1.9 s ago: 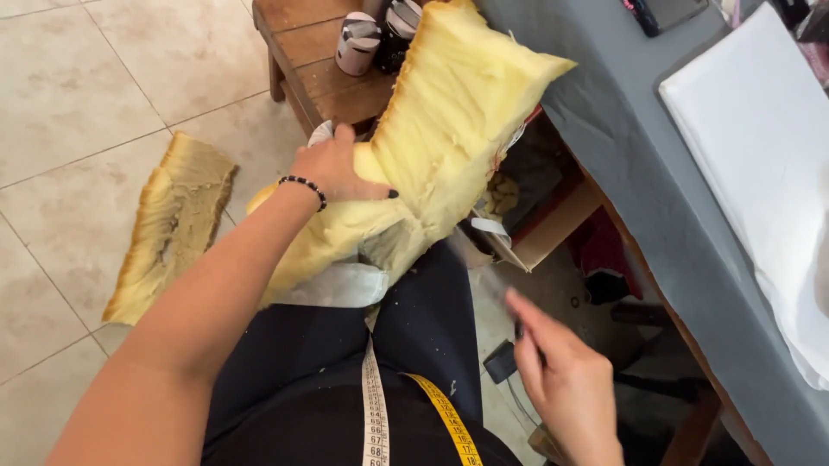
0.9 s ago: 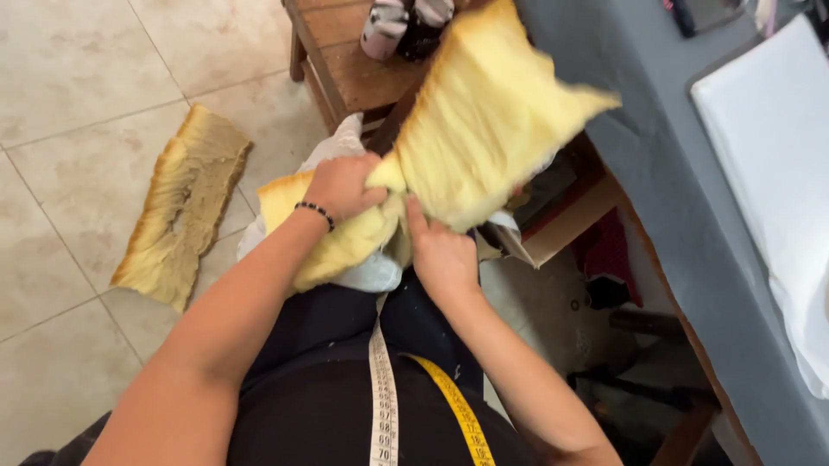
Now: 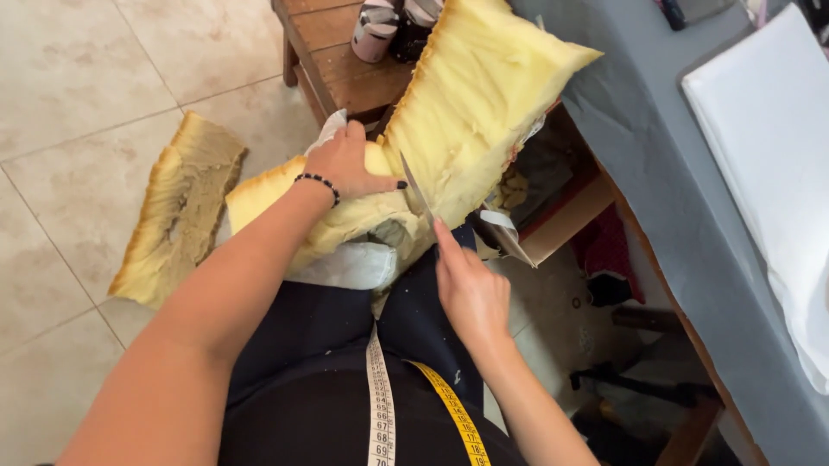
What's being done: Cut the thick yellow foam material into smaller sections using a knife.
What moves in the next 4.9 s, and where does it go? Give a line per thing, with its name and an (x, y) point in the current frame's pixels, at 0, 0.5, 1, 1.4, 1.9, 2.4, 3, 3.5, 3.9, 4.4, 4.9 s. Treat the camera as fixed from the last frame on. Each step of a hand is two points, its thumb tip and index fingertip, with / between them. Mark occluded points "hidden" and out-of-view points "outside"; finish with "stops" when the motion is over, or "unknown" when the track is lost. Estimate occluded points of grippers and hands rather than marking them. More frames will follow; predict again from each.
large yellow foam block: (434, 142) (407, 130) (421, 151) (419, 156) (420, 130) (411, 128) (388, 134) (384, 132) (406, 145) (404, 150) (392, 148)
long kitchen knife: (424, 205) (369, 148) (408, 247) (467, 276) (416, 157) (385, 87) (405, 169) (363, 153) (401, 218) (471, 238) (414, 171)
left hand: (403, 186)/(363, 147) (363, 187)/(359, 181) (368, 178)/(362, 172) (371, 186)/(367, 143) (381, 194)/(365, 183) (399, 173)/(378, 158) (378, 200)/(370, 191) (371, 199)/(364, 198) (371, 196)/(370, 192) (373, 179)/(382, 182) (363, 204)/(388, 167)
right hand: (446, 255)/(434, 223) (382, 179)/(377, 156) (421, 292)/(411, 252) (492, 336)/(484, 302) (421, 176)/(421, 152) (412, 124)/(407, 104) (433, 209)/(420, 184) (377, 172)/(381, 183) (422, 265)/(411, 230) (496, 290)/(494, 254) (432, 202)/(428, 178)

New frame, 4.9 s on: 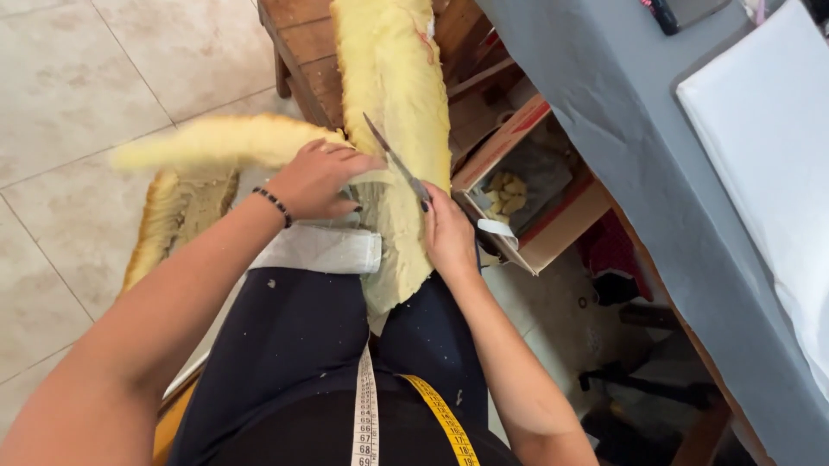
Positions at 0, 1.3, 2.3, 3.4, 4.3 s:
large yellow foam block: (382, 149) (360, 152) (377, 153) (356, 153) (369, 159)
long kitchen knife: (405, 172) (392, 199) (440, 299) (383, 210) (396, 253)
left hand: (355, 207)/(379, 168) (365, 197)/(370, 186) (348, 192)/(386, 180) (360, 212)/(368, 209) (356, 211)/(369, 205)
right hand: (425, 203)/(420, 179) (405, 229)/(394, 205) (478, 357)/(461, 318) (410, 247)/(396, 227) (416, 288)/(405, 264)

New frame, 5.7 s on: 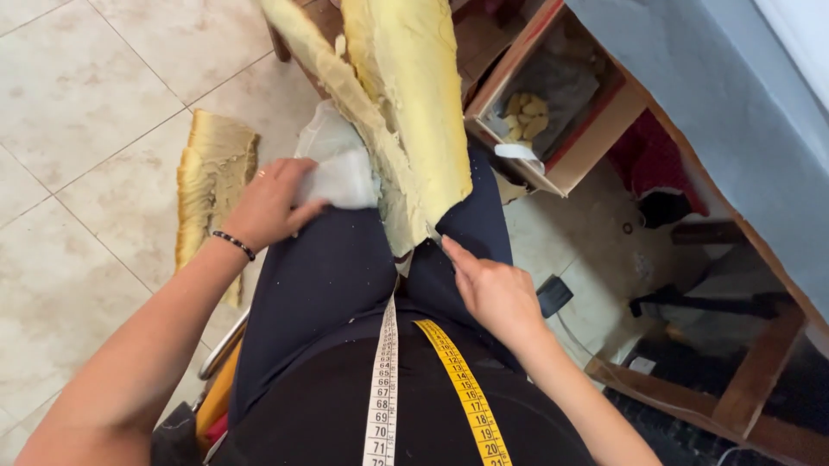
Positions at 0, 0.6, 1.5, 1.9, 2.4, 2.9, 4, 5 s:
large yellow foam block: (402, 110) (402, 110) (393, 109) (390, 110) (382, 102) (391, 106) (351, 106) (332, 79)
long kitchen knife: (437, 237) (447, 240) (429, 250) (424, 212) (374, 136) (394, 197) (419, 148) (473, 69)
white patterned cloth: (334, 166) (309, 216) (272, 223) stops
left hand: (323, 202)/(315, 164) (425, 297)/(422, 297) (418, 196)/(413, 197) (399, 182)/(392, 186) (378, 179)/(373, 193) (379, 178)/(371, 185) (370, 168)/(367, 173) (375, 127)/(384, 106)
right hand: (460, 273)/(444, 241) (475, 262)/(454, 240) (459, 290)/(444, 263) (459, 258)/(439, 226) (387, 176)/(386, 148) (414, 243)/(401, 210) (450, 193)/(442, 176) (476, 124)/(466, 118)

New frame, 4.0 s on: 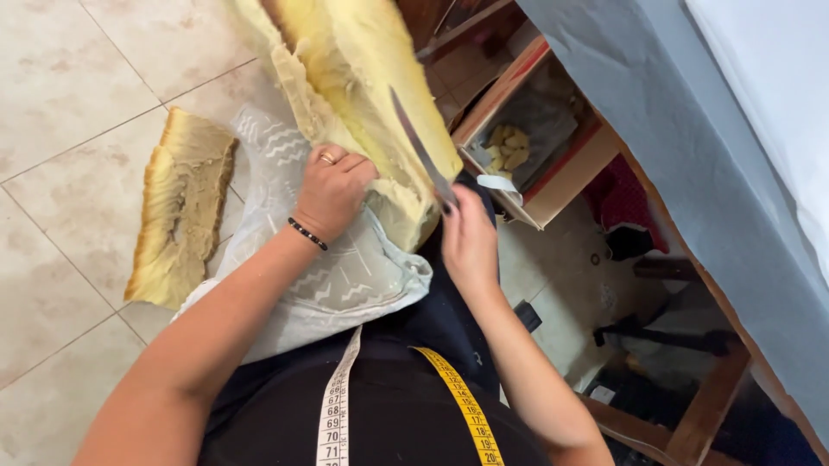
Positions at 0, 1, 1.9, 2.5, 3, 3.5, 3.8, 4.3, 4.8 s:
large yellow foam block: (363, 110) (345, 83) (338, 101) (347, 108) (347, 106) (359, 112) (359, 113) (342, 95) (334, 87)
long kitchen knife: (427, 158) (485, 89) (397, 165) (386, 170) (394, 195) (396, 208) (396, 234) (411, 111) (377, 61)
left hand: (372, 173)/(368, 178) (380, 133)/(392, 115) (366, 168)/(366, 175) (357, 174)/(364, 171) (362, 179)/(362, 180) (366, 190)/(369, 186) (363, 183)/(365, 178) (339, 141)/(320, 133) (353, 140)/(345, 139)
right hand: (454, 204)/(447, 186) (484, 141)/(473, 135) (431, 204)/(414, 183) (415, 206)/(400, 185) (418, 229)/(402, 209) (412, 239)/(401, 217) (413, 277)/(401, 246) (432, 171)/(439, 141) (383, 121)/(407, 82)

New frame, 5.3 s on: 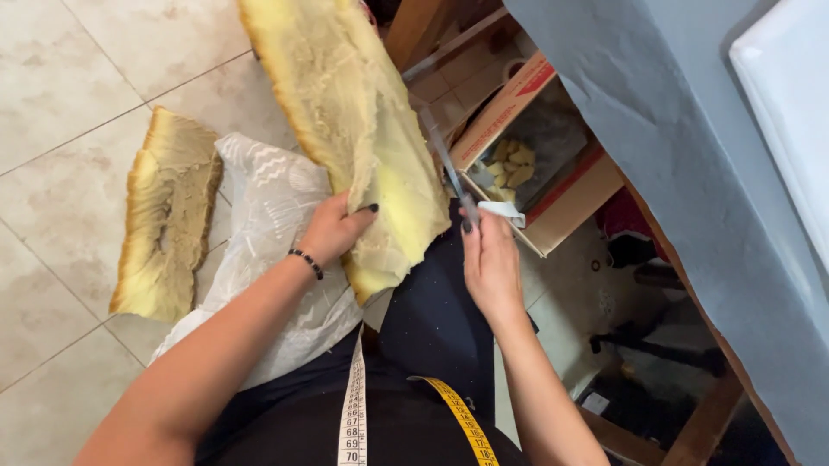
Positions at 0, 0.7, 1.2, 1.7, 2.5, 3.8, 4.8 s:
large yellow foam block: (356, 136) (366, 151) (371, 148) (379, 164) (378, 151) (388, 164) (361, 116)
long kitchen knife: (447, 166) (396, 254) (394, 212) (393, 269) (376, 213) (400, 280) (431, 114)
left hand: (373, 215)/(373, 201) (369, 210)/(367, 202) (356, 233)/(346, 231) (352, 228)/(349, 225) (343, 232)/(335, 227) (338, 237)/(332, 238) (339, 159)/(322, 153)
right hand: (470, 224)/(464, 207) (414, 293)/(399, 261) (423, 263)/(405, 230) (415, 318)/(401, 279) (388, 252)/(377, 222) (424, 335)/(408, 288) (426, 168)/(446, 122)

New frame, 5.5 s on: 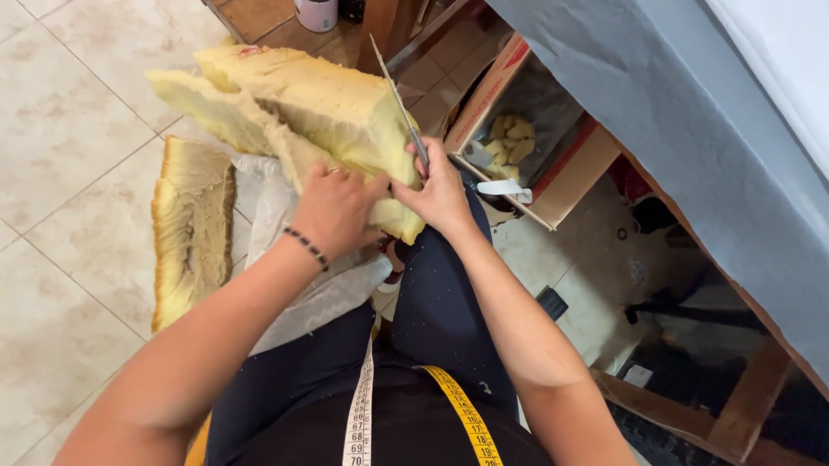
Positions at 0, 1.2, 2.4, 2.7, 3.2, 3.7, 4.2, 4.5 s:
large yellow foam block: (317, 123) (335, 154) (305, 149) (305, 143) (309, 147) (331, 157) (318, 149) (314, 167)
long kitchen knife: (405, 116) (411, 257) (377, 227) (344, 204) (335, 193) (373, 214) (430, 184) (300, 99)
left hand: (380, 240)/(380, 189) (367, 219)/(370, 213) (341, 206)/(340, 198) (337, 213)/(336, 206) (339, 219)/(343, 208) (345, 222)/(346, 208) (365, 243)/(354, 223) (342, 221)/(341, 197)
right hand: (390, 185)/(411, 151) (438, 300)/(420, 275) (428, 279)/(407, 262) (379, 235)/(354, 219) (362, 218)/(353, 205) (382, 231)/(376, 210) (460, 224)/(450, 196) (308, 170)/(322, 92)

